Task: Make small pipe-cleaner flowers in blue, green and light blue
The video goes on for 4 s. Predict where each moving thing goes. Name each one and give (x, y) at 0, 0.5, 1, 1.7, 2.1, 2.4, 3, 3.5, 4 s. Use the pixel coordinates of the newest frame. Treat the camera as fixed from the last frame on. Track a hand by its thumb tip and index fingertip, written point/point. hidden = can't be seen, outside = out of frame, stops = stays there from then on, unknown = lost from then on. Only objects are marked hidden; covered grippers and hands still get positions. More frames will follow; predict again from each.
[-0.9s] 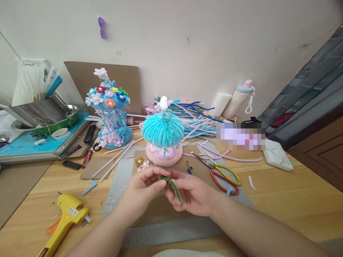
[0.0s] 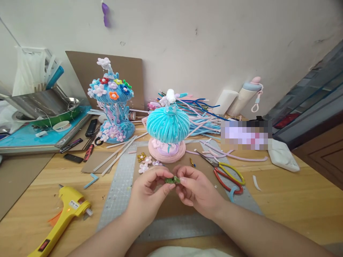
left hand: (174, 184)/(172, 178) (174, 185)/(174, 179) (169, 179)/(169, 174) (170, 183)/(171, 177) (173, 180)/(170, 176) (173, 174)/(168, 174) (171, 174)/(167, 177) (173, 178)/(168, 179) (168, 172)/(164, 171)
right hand: (178, 178)/(181, 181) (178, 180)/(182, 187) (176, 188)/(176, 189) (174, 178)/(179, 180) (174, 180)/(177, 179) (174, 175)/(175, 173) (173, 179)/(170, 175) (172, 181)/(171, 179) (171, 181)/(174, 186)

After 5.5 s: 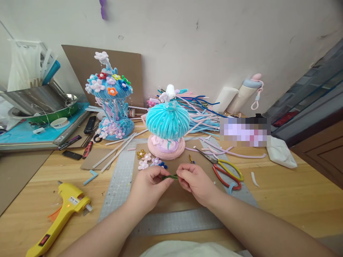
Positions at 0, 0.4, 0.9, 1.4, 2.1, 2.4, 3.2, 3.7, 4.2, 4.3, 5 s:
left hand: (173, 179)/(171, 178) (172, 179)/(171, 179) (169, 179)/(171, 179) (165, 185)/(174, 181) (171, 173)/(168, 179) (171, 174)/(169, 180) (175, 179)/(170, 178) (176, 177)/(171, 178) (177, 176)/(170, 177) (177, 176)/(170, 177) (171, 181)/(174, 182)
right hand: (177, 173)/(180, 180) (177, 171)/(182, 178) (179, 172)/(183, 179) (172, 187)/(170, 182) (177, 181)/(171, 179) (176, 182)/(172, 178) (179, 181)/(176, 182) (177, 181)/(173, 180) (179, 179)/(180, 184) (179, 179)/(181, 186) (176, 177)/(183, 181)

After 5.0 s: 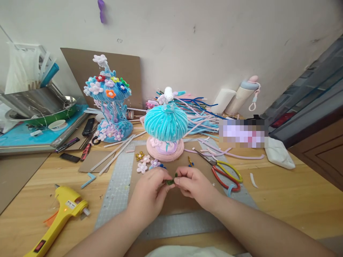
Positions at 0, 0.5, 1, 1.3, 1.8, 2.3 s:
left hand: (170, 184)/(173, 184) (173, 177)/(170, 176) (173, 181)/(173, 181) (173, 179)/(172, 177) (173, 184)/(174, 185) (174, 179)/(172, 179)
right hand: (175, 180)/(182, 184) (175, 181)/(172, 178) (174, 180)/(177, 188) (178, 183)/(172, 183) (175, 183)/(178, 187) (179, 184)/(176, 187)

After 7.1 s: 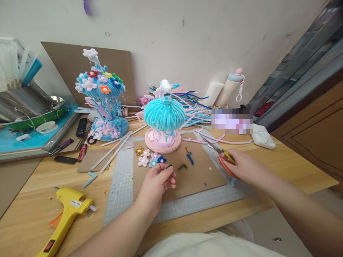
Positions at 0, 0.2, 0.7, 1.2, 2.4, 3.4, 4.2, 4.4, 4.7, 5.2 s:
green pipe cleaner: (169, 167) (169, 167) (171, 168) (171, 164) (176, 170) (179, 167) (177, 173) (178, 171) (176, 174) (177, 169)
scissors with red and yellow handles: (224, 157) (227, 149) (230, 148) stops
short curved light blue pipe cleaner: (234, 181) (234, 181) (233, 185) hidden (202, 149) stops
left hand: (173, 167)/(169, 168) (174, 168)/(170, 169) (178, 169)/(171, 169) (176, 167)/(175, 164) (175, 173)/(178, 171) (178, 168)/(175, 165) stops
right hand: (220, 159)/(227, 163) (229, 152)/(227, 148) (233, 183)/(237, 187) (179, 160)/(180, 164) (180, 168)/(182, 171) (179, 165)/(177, 166) (178, 169)/(177, 172) (178, 167)/(178, 169) (176, 173)/(176, 177) (178, 168)/(175, 166)

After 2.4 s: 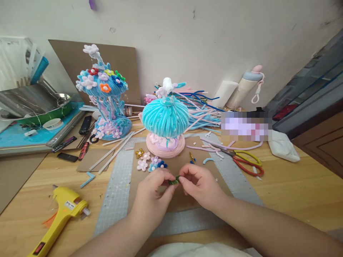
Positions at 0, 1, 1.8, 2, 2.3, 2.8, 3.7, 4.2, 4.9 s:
green pipe cleaner: (175, 181) (178, 178) (176, 185) (177, 182) (175, 186) (176, 180) (178, 190) (177, 185) (177, 183)
left hand: (174, 184)/(177, 183) (177, 180)/(174, 176) (172, 179)/(177, 179) (175, 178)/(177, 177) (172, 177)/(174, 180) (172, 179)/(174, 178) (179, 182)/(173, 182) (176, 179)/(173, 181) (176, 178)/(175, 178)
right hand: (180, 178)/(182, 182) (179, 175)/(176, 175) (178, 181)/(177, 183) (178, 178)/(178, 179) (174, 185)/(175, 188) (178, 179)/(174, 175) (179, 187)/(177, 185) (178, 183)/(175, 180) (181, 182)/(179, 182)

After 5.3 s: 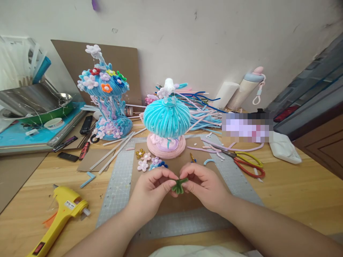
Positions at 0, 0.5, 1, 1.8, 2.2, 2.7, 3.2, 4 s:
green pipe cleaner: (178, 186) (181, 188) (184, 196) (176, 180) (180, 186) (182, 188) (180, 182) (182, 179)
left hand: (177, 181)/(178, 181) (179, 183)/(179, 185) (183, 193)/(181, 192) (174, 177)/(171, 178) (178, 182)/(177, 185) (180, 184)/(179, 188) (177, 180)/(173, 178) (173, 179)/(175, 179)
right hand: (181, 182)/(182, 181) (179, 180)/(183, 178) (183, 189)/(183, 186) (189, 180)/(187, 179) (187, 182)/(181, 186) (181, 182)/(181, 187) (183, 183)/(183, 183) (187, 181)/(186, 181)

